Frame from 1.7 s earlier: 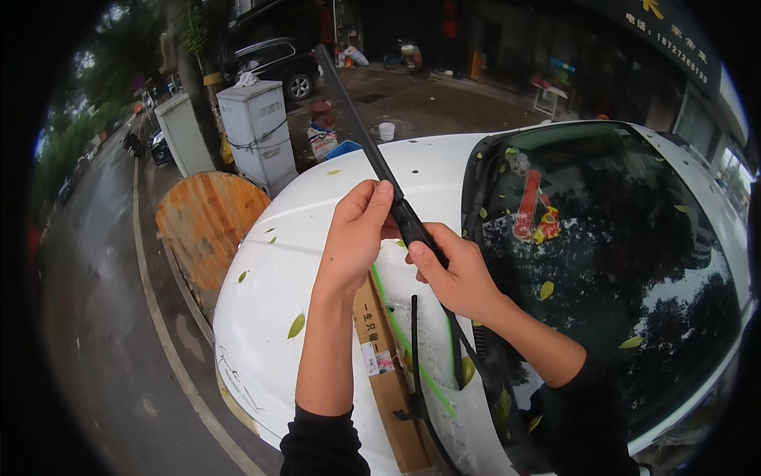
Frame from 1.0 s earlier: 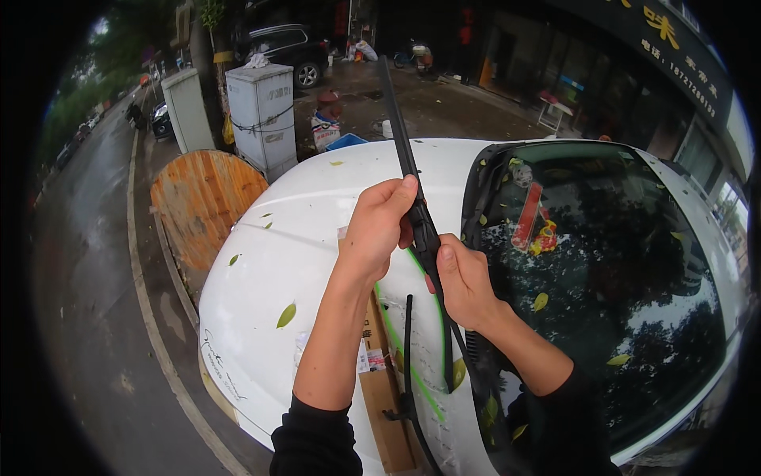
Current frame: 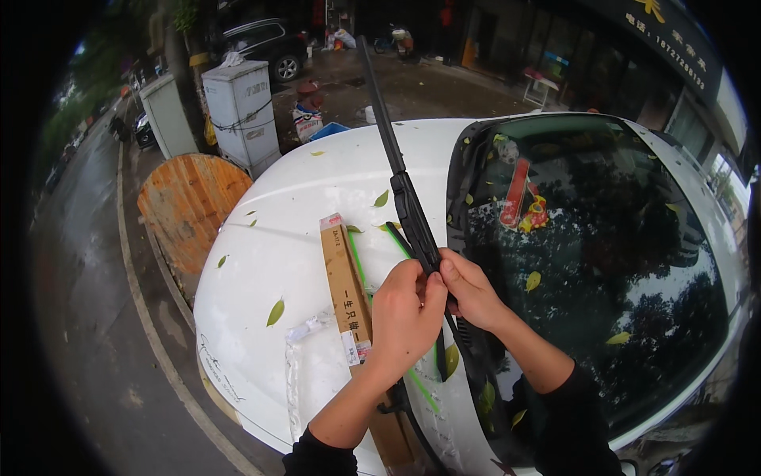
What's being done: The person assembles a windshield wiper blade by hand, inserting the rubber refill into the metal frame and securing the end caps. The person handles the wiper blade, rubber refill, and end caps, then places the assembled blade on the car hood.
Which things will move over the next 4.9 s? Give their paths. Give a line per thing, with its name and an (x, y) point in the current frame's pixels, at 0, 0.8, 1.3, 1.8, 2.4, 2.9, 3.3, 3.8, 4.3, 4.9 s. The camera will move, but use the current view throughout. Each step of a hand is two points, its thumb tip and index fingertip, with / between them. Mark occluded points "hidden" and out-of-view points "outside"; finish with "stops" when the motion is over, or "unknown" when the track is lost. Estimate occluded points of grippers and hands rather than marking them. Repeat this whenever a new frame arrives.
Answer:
black windshield wiper blade: (408, 208) (394, 209) (390, 212) (392, 211) (399, 211) (406, 209) (416, 205) (416, 201) (432, 195) (436, 203)
left hand: (431, 276)/(425, 283) (407, 257)/(432, 285) (408, 257)/(431, 284) (407, 257)/(430, 284) (407, 258)/(435, 283) (410, 256)/(441, 284) (420, 254)/(450, 281) (427, 251)/(454, 284) (451, 256)/(481, 270) (451, 271)/(465, 258)
right hand: (443, 257)/(422, 268) (441, 241)/(445, 246) (441, 230)/(441, 233) (439, 233)/(441, 241) (440, 248)/(446, 267) (443, 245)/(444, 273) (450, 249)/(451, 277) (432, 174)/(421, 163) (418, 158)/(424, 167) (408, 173)/(437, 178)

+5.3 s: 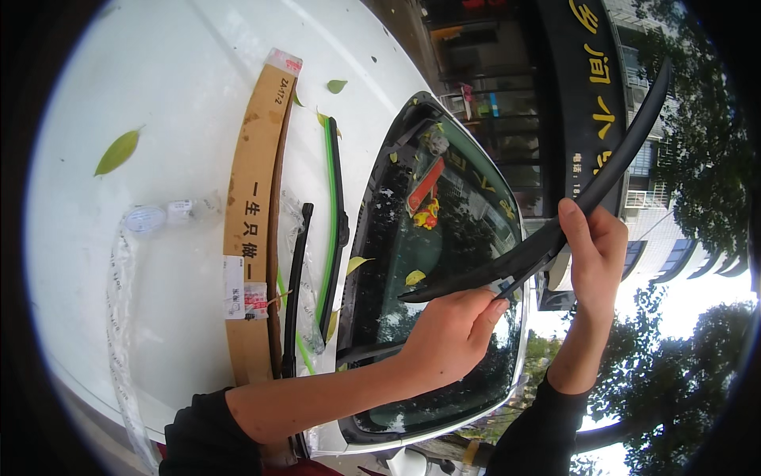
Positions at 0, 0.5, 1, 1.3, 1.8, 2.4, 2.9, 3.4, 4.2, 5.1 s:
black windshield wiper blade: (542, 248) (534, 237) (518, 210) (513, 211) (520, 216) (521, 213) (516, 215) (522, 215) (528, 224) (535, 223)
left hand: (506, 304)/(497, 298) (499, 305)/(481, 312) (485, 300)/(473, 276) (479, 291)/(474, 265) (489, 273)/(479, 280) (507, 248)/(498, 247) (535, 214)/(512, 229) (523, 214)/(498, 214) (531, 226)/(516, 228) (537, 227)/(519, 234)
right hand: (568, 199)/(563, 231) (544, 258)/(531, 248) (479, 292)/(472, 287) (466, 291)/(462, 289) (463, 303)/(463, 284) (459, 286)/(461, 270) (472, 286)/(464, 263) (557, 191)/(537, 189) (558, 187)/(538, 191) (564, 186)/(544, 196)

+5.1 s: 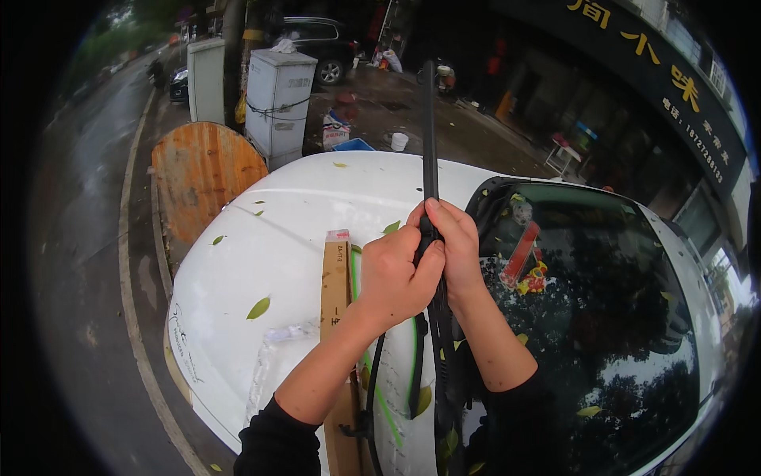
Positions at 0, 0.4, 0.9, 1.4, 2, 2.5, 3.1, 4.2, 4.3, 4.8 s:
left hand: (436, 245)/(418, 260) (438, 246)/(417, 260) (437, 242)/(420, 257) (454, 229)/(430, 239) (449, 232)/(422, 256) (436, 247)/(411, 267) (415, 224)/(432, 217) (417, 224)/(423, 213) stops
right hand: (432, 200)/(418, 223) (438, 200)/(426, 225) (435, 164)/(412, 192) (454, 136)/(437, 156) (471, 157)/(452, 173) (436, 144)/(399, 167) (440, 230)/(423, 212) (437, 232)/(418, 217) (433, 229)/(419, 221) (432, 243)/(418, 220)

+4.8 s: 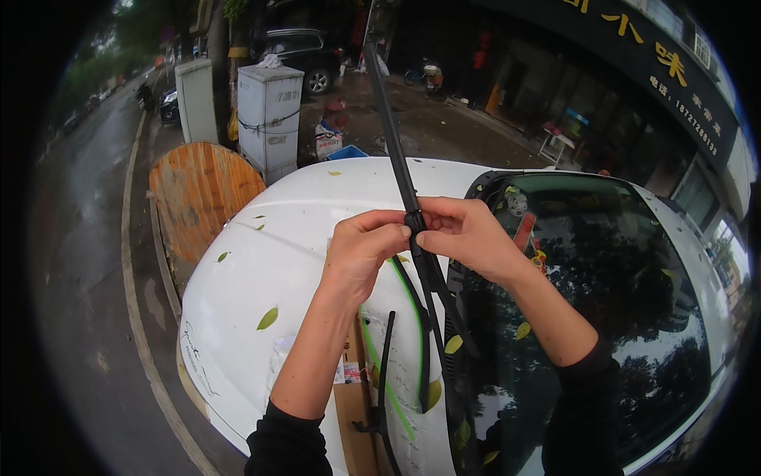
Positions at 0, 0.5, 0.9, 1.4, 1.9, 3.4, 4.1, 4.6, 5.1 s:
black windshield wiper blade: (420, 244) (407, 248) (401, 251) (399, 249) (408, 241) (416, 239) stops
left hand: (404, 226)/(408, 216) (411, 207)/(393, 239) (403, 206)/(386, 239) (397, 201)/(381, 233) (423, 256)/(411, 275) (422, 308)/(441, 335) (433, 328)/(445, 347) stops
right hand: (421, 240)/(407, 220) (410, 282)/(410, 253) (432, 292)/(415, 293) (431, 286)/(417, 284) (432, 294)/(423, 304) (443, 276)/(428, 295) (446, 287)/(442, 312) (447, 284)/(435, 306) (447, 275)/(438, 296)

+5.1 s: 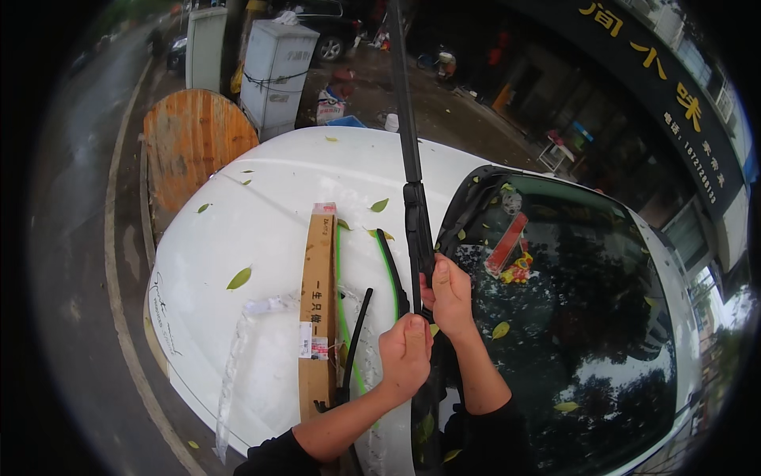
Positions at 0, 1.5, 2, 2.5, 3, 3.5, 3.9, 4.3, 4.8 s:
black windshield wiper blade: (416, 217) (422, 212) (422, 213) (419, 215) (422, 218) (421, 219) (421, 215) (423, 214) (431, 227)
left hand: (416, 317)/(422, 340) (426, 312)/(433, 335) (422, 316)/(430, 337) (419, 315)/(428, 339) (421, 314)/(431, 333) (421, 314)/(433, 331) (421, 315)/(430, 337) (422, 312)/(432, 336) (395, 325)/(407, 326)
right hand: (439, 259)/(425, 280) (450, 236)/(439, 241) (454, 247)/(431, 272) (450, 249)/(433, 273) (446, 266)/(423, 286) (446, 268)/(425, 289) (448, 259)/(429, 279) (449, 252)/(431, 270) (491, 264)/(471, 248)

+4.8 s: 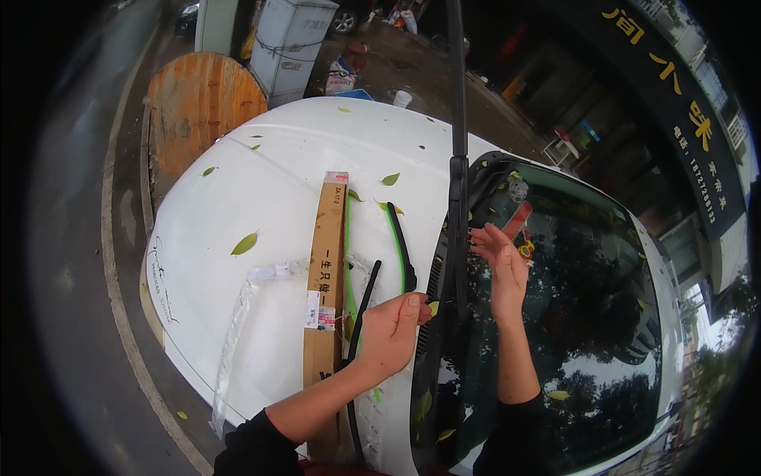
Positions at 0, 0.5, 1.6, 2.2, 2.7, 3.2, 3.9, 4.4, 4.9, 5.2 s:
black windshield wiper blade: (458, 188) (458, 188) (458, 188) (458, 188) (458, 188) (458, 188) (458, 188) (458, 188) (482, 208) (481, 205)
left hand: (412, 298)/(421, 300) (381, 470)/(388, 455) (208, 465)/(224, 455) (229, 465)/(228, 457) (196, 423)/(201, 423) (195, 409)/(191, 411) (204, 304)/(203, 307) (425, 167)/(447, 164) (468, 179)/(499, 176) (471, 177)/(500, 179)
right hand: (509, 245)/(489, 229) (393, 420)/(364, 413) outside outside (321, 453)/(324, 451) (356, 403)/(366, 391) (447, 340)/(457, 333) (442, 226)/(482, 196) (465, 234)/(501, 207) (466, 226)/(504, 203)

